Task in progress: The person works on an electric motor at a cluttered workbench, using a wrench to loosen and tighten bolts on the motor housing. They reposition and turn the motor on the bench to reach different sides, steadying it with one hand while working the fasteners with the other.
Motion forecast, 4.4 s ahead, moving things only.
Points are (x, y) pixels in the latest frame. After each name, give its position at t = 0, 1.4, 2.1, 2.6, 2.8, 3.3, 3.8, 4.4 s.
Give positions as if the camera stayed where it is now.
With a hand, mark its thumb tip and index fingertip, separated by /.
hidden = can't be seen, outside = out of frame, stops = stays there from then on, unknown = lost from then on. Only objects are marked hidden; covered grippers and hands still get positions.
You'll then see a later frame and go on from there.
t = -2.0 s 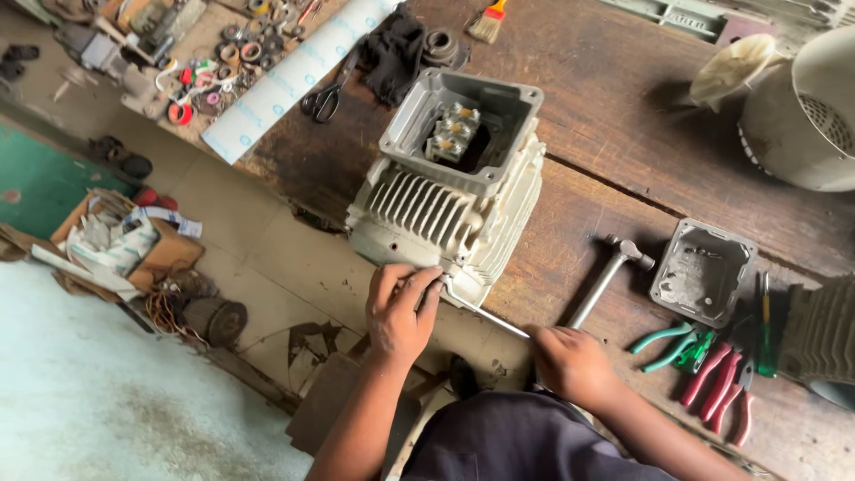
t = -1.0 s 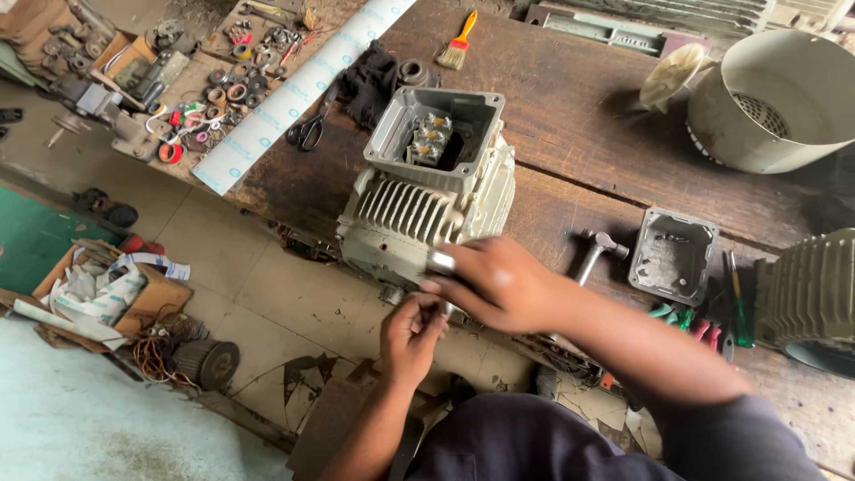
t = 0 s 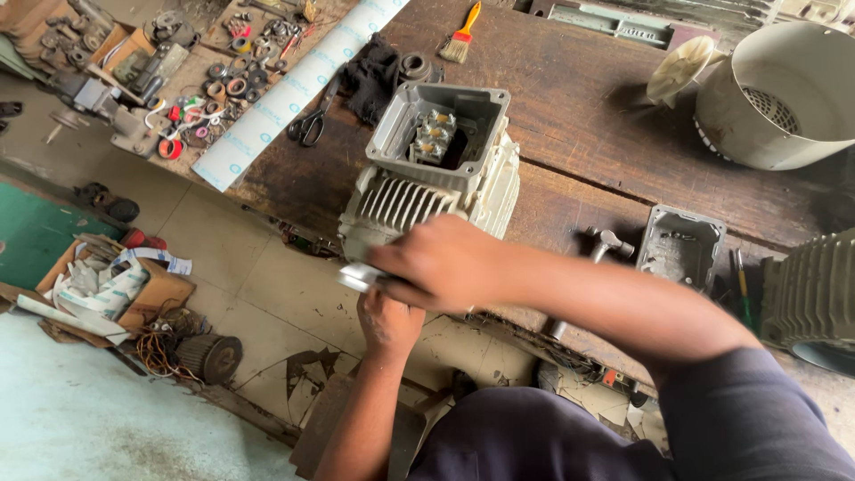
silver ring wrench: (390, 281) (515, 311) (356, 259) (390, 289) (502, 325) (506, 331) (431, 315) (509, 322)
left hand: (423, 275)/(409, 267) (452, 316)/(453, 304) (430, 272)/(407, 264) (414, 282)/(404, 279) (424, 279)/(413, 272) (430, 282)/(433, 266) (426, 279)/(428, 270) (455, 312)/(454, 303)
right hand: (389, 289)/(393, 268) (527, 318)/(519, 304) (356, 268)/(369, 251) (404, 299)/(396, 270) (524, 355)/(519, 337) (539, 369)/(532, 324) (439, 331)/(442, 323) (503, 345)/(509, 327)

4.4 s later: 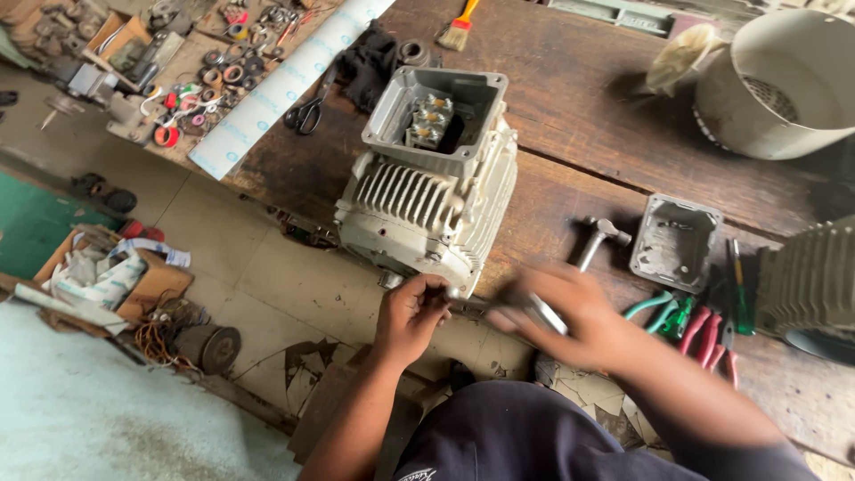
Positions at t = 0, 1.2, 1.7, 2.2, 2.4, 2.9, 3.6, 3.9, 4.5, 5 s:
silver ring wrench: (505, 307) (366, 251) (492, 304) (447, 311) (495, 317) (391, 244) (382, 260) (506, 304) (449, 315) (504, 288)
left hand: (451, 299)/(450, 290) (415, 256)/(388, 241) (427, 262)/(415, 254) (417, 281)/(418, 269) (412, 293)/(411, 280) (427, 277)/(406, 274) (414, 252)/(396, 239) (427, 264)/(410, 253) (422, 276)/(419, 265) (442, 304)/(438, 297)
right hand: (498, 329)/(504, 311) (381, 273)/(371, 247) (516, 329)/(514, 313) (463, 334)/(461, 327) (548, 344)/(525, 318) (376, 247)/(392, 236) (381, 266)/(381, 242) (533, 330)/(521, 317) (450, 337)/(464, 329) (491, 297)/(484, 289)

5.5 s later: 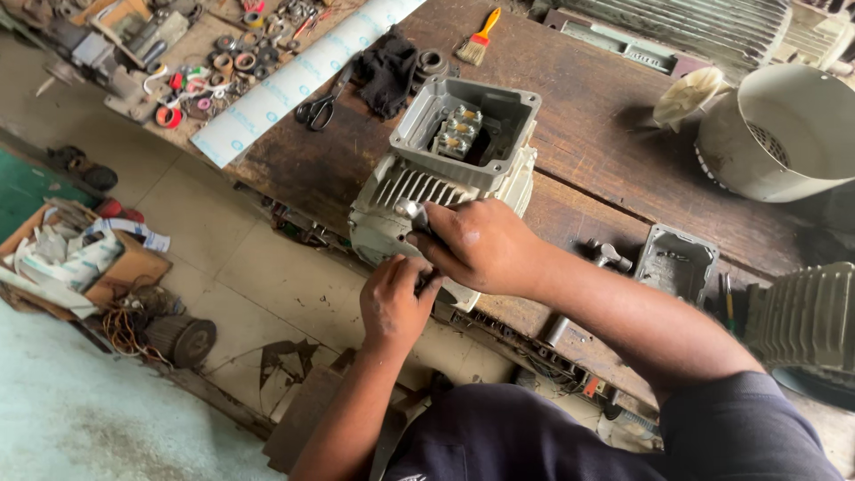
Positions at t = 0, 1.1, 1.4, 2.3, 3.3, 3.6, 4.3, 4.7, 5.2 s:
silver ring wrench: (422, 238) (506, 323) (472, 314) (510, 332) (426, 268) (449, 281) (506, 315) (498, 311) (502, 323)
left hand: (441, 276)/(424, 271) (439, 273)/(431, 265) (442, 275)/(438, 265) (433, 300)/(439, 289) (434, 272)/(422, 258) (442, 286)/(434, 258) (440, 278)/(437, 261) (441, 275)/(438, 258) (434, 275)/(434, 263)
right hand: (416, 245)/(437, 235) (550, 365)/(547, 332) (491, 342)/(497, 338) (555, 376)/(543, 356) (430, 278)/(436, 259) (437, 307)/(459, 284) (531, 360)/(541, 329) (539, 366)/(539, 352) (546, 387)/(550, 375)

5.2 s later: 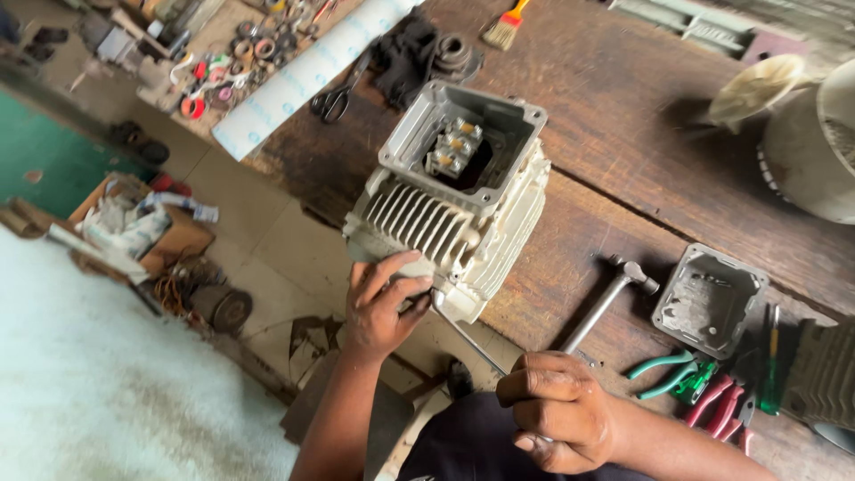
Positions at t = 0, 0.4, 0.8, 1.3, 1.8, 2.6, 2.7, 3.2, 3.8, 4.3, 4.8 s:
silver ring wrench: (486, 357) (492, 357) (500, 349) (492, 338) (486, 341) (491, 350) (492, 355) (491, 331) (437, 318) (309, 211) (317, 214)
left hand: (428, 291)/(426, 280) (420, 292)/(420, 275) (432, 294)/(431, 279) (435, 286)/(432, 273) (430, 291)/(429, 277) (424, 293)/(424, 279) (423, 296)/(423, 281) (434, 285)/(430, 269) (368, 286)/(372, 273) (352, 236)/(352, 228) (383, 248)/(379, 228)
right hand: (516, 440)/(525, 425) (538, 434)/(540, 421) (545, 420)/(549, 413) (531, 395)/(504, 345) (523, 392)/(484, 326) (521, 400)/(483, 336) (520, 401)/(484, 339) (523, 377)/(495, 321) (472, 365)/(461, 348) (247, 204)/(252, 176) (241, 214)/(253, 195)

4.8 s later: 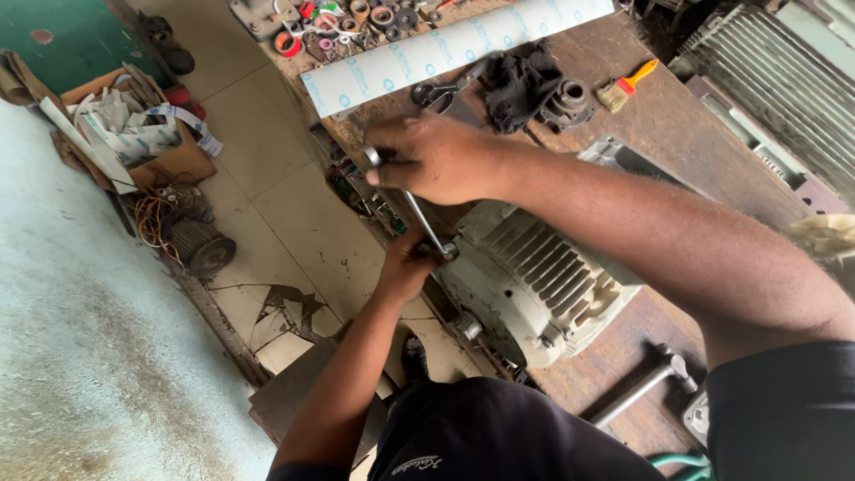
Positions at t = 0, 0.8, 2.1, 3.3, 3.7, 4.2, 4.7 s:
silver ring wrench: (412, 204) (431, 228) (531, 419) (522, 393) (514, 395) (508, 383) (506, 397)
left hand: (446, 257)/(449, 236) (438, 259)/(442, 239) (466, 356)/(473, 347) (486, 335)/(488, 325) (480, 340)/(483, 329) (479, 338)/(484, 330) (476, 347)/(487, 340)
right hand: (364, 183)/(375, 165) (399, 222)/(419, 208) (575, 480)/(566, 445) (533, 421)/(542, 418) (523, 418)/(530, 412) (514, 406)/(521, 401) (518, 430)/(518, 409)

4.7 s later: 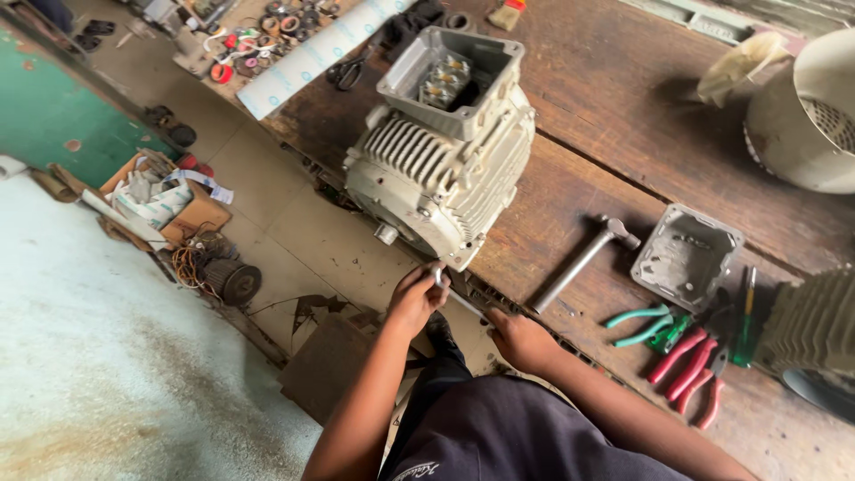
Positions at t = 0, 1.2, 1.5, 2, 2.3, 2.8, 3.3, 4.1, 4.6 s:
silver ring wrench: (473, 309) (393, 161) (378, 134) (311, 178) (339, 225) (394, 240) (403, 226) stops
left hand: (434, 273)/(444, 264) (349, 128)/(360, 126) (329, 83)/(340, 85) (317, 136)/(320, 156) (348, 201)/(349, 213) (393, 222)/(405, 231) (395, 209)/(409, 218) (384, 211)/(410, 218) (383, 216)/(410, 219)
right hand: (489, 334)/(487, 318) (415, 194)/(417, 170) (407, 173)/(415, 143) (306, 198)/(317, 199) (330, 238)/(334, 241) (390, 247)/(384, 244) (408, 229)/(405, 230) (415, 233)/(413, 225) (412, 235)/(408, 233)

